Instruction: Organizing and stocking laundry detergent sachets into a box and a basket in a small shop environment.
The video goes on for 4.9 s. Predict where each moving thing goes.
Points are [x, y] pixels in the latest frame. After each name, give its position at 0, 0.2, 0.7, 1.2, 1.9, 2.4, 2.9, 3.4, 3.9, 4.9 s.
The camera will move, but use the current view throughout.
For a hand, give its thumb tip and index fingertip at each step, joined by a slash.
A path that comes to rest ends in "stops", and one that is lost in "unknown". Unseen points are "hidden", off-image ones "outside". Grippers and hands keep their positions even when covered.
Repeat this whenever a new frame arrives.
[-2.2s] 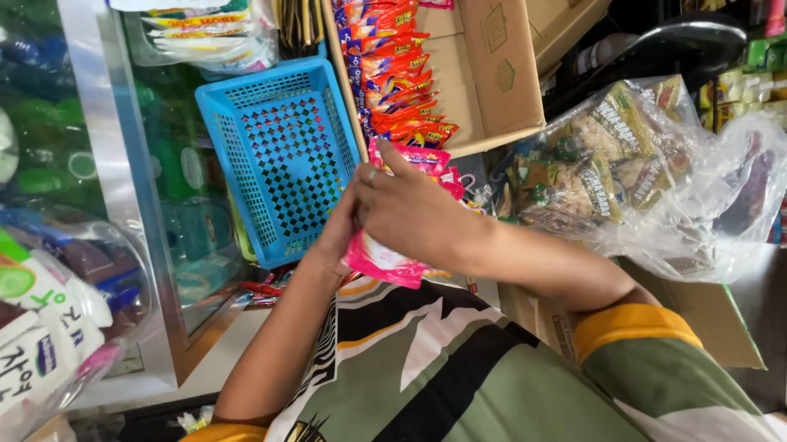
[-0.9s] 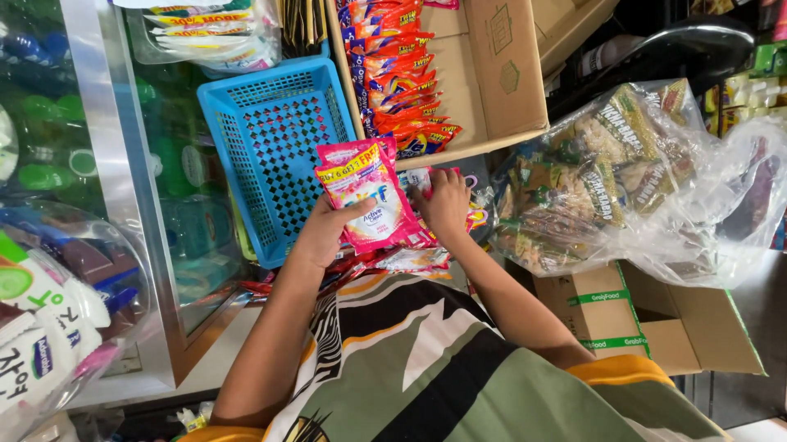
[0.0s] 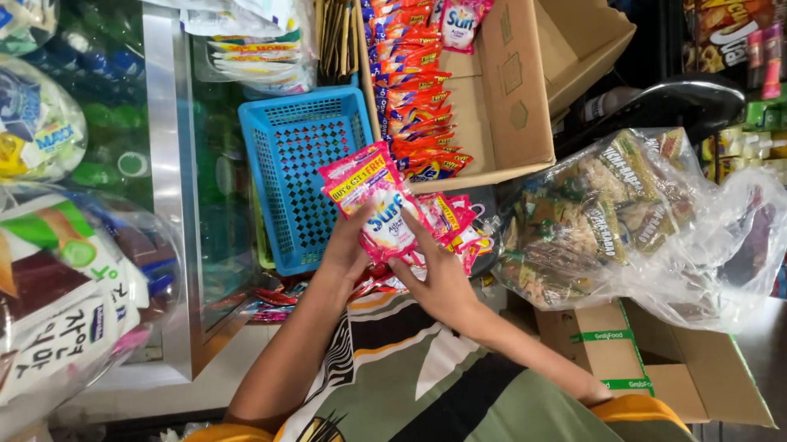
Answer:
stack of pink Surf sachets: [375, 206] [376, 210] [389, 217] [380, 218] [402, 211] [426, 158] [469, 77] [455, 54] [452, 77] [458, 57]
left hand: [358, 201]/[373, 184] [375, 199]/[380, 188] [397, 212]/[397, 193] [384, 194]/[384, 188] [403, 205]/[405, 194] [384, 168]/[365, 152] [366, 194]/[366, 185] [365, 211]/[371, 203] [370, 209]/[376, 202] [375, 210]/[385, 210]
right hand: [396, 262]/[412, 210] [411, 286]/[408, 237] [433, 219]/[436, 194] [415, 228]/[413, 217] [398, 231]/[392, 141] [429, 154]/[430, 134] [470, 75]/[478, 51] [459, 45]/[487, 46] [451, 90]/[449, 90] [461, 60]/[460, 55]

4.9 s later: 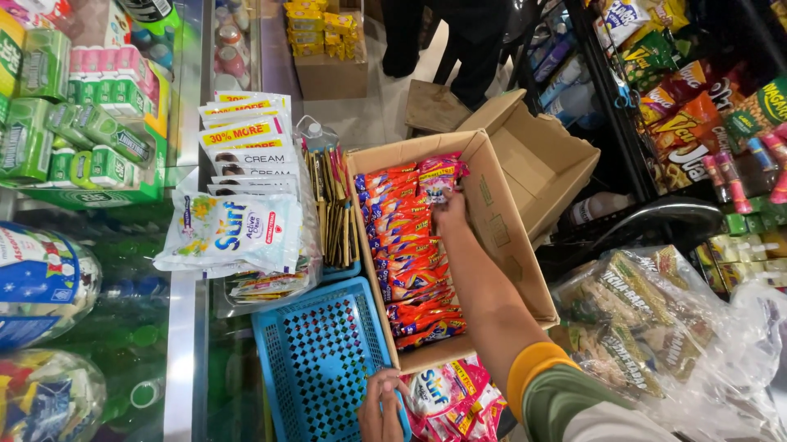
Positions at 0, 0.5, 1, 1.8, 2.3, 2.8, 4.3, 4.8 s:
left hand: [386, 381]/[395, 374] [385, 385]/[395, 378] [385, 387]/[393, 379] [382, 386]/[391, 380] [383, 386]/[391, 381] [418, 364]/[420, 357] [437, 171]/[434, 165] [436, 183]/[434, 185]
right hand: [442, 187]/[440, 182] [436, 191]/[437, 188] [431, 186]/[447, 168] [443, 178]/[440, 176] [451, 175]/[455, 175] [429, 213]/[451, 197] [438, 199]/[436, 199] [444, 206]/[441, 208]

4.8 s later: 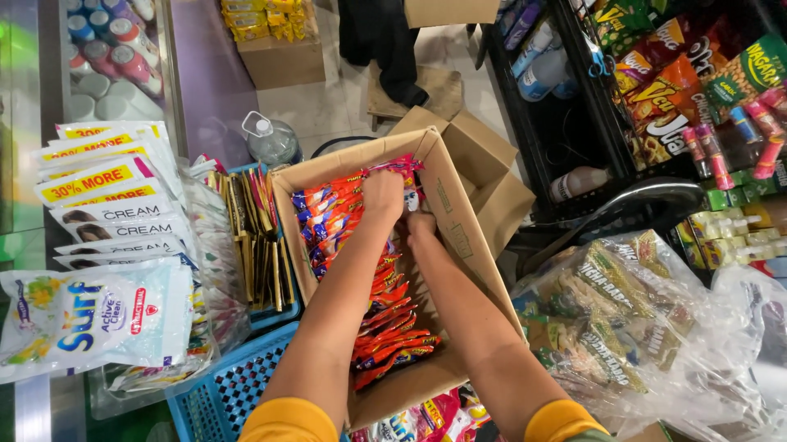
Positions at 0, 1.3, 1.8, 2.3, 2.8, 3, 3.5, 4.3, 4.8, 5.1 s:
stack of pink Surf sachets: [409, 187] [356, 308] stops
left hand: [393, 182]/[392, 184] [331, 413]/[330, 388] outside/[352, 421] [341, 428]/[347, 405] [271, 432]/[306, 398] outside/[304, 409] [292, 432]/[288, 406] outside/[265, 429] outside/[341, 420] outside/[339, 427]
right hand: [407, 205]/[405, 206] [422, 365]/[436, 370] [400, 407]/[407, 385] [418, 369]/[448, 365] [418, 433]/[426, 411] outside [422, 383]/[435, 350] outside outside outside

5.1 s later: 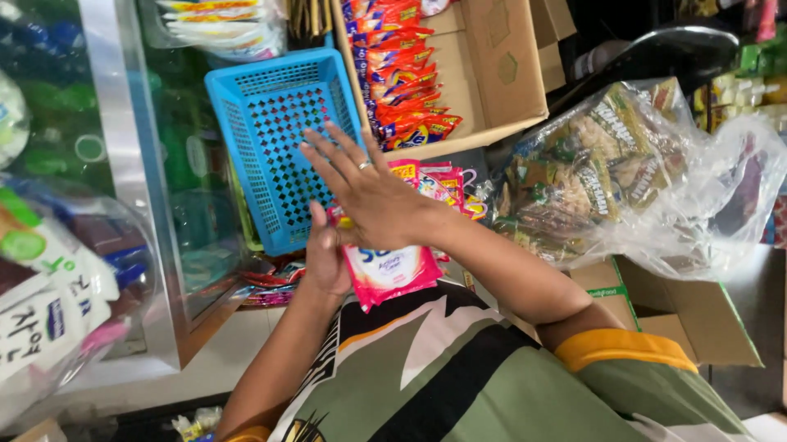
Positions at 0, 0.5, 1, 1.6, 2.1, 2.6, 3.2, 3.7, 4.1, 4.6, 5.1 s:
stack of pink Surf sachets: [387, 246] [328, 214] [343, 218] [333, 231] [323, 206] [364, 214] [374, 224] [378, 183] [358, 202] [362, 200] [396, 253]
left hand: [312, 201]/[371, 185] [293, 184]/[314, 172] [298, 175]/[333, 173] [323, 204]/[338, 197] [288, 172]/[312, 167] [333, 171]/[368, 169] [346, 187]/[383, 185] [374, 187]/[367, 171] [338, 178]/[352, 173] [334, 171]/[359, 166] [404, 262]/[406, 247]
right hand: [321, 229]/[309, 138] [430, 220]/[442, 198] [498, 217]/[467, 203] [432, 177]/[424, 169] [447, 203]/[441, 191] [428, 236]/[404, 220] [362, 181]/[377, 116] [395, 211]/[400, 184] [379, 230]/[393, 209] [395, 217]/[418, 185] [394, 280]/[389, 246]

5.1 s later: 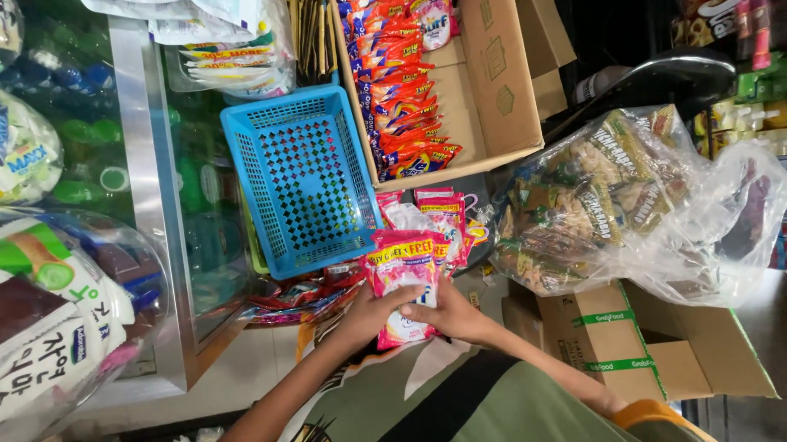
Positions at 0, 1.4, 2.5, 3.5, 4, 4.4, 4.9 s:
stack of pink Surf sachets: [406, 285] [456, 45] [464, 63] [463, 44] [455, 47] [444, 60] [444, 60]
stack of pink Surf sachets: hidden [448, 216] [448, 216] [448, 216] [448, 216] [448, 216] [428, 248]
left hand: [414, 291]/[416, 275] [446, 55]/[448, 14] [453, 51]/[456, 44] [478, 34]/outside [463, 45]/[478, 10] [457, 24]/[452, 1] [417, 229]/[423, 220]
right hand: [404, 309]/[399, 275] [462, 73]/[471, 64] [457, 81]/[444, 78] [436, 77]/[447, 58] [450, 80]/[448, 82] [475, 51]/[457, 51] [448, 248]/[466, 233]

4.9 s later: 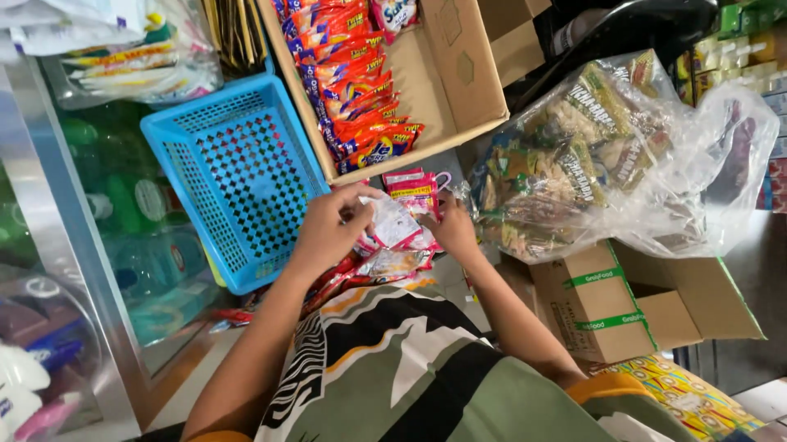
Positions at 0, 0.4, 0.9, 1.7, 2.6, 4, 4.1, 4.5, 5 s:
stack of pink Surf sachets: [391, 223] [378, 215] [356, 227] [294, 236] [298, 251] [331, 282] [333, 280] [372, 261] [340, 252]
left hand: [372, 207]/[379, 196] [375, 228]/[383, 217] [305, 201]/[367, 186] [259, 217]/[295, 194] [274, 217]/[302, 203] [315, 215]/[359, 215] [315, 215]/[359, 216] [337, 218]/[368, 220] [320, 229]/[335, 213]
right hand: [420, 216]/[438, 198] [390, 214]/[408, 199] [380, 273]/[386, 250] [385, 240]/[397, 223] [372, 218]/[375, 196] [372, 231]/[344, 237] [381, 222]/[357, 227] [330, 314]/[329, 311] [311, 331]/[293, 312]

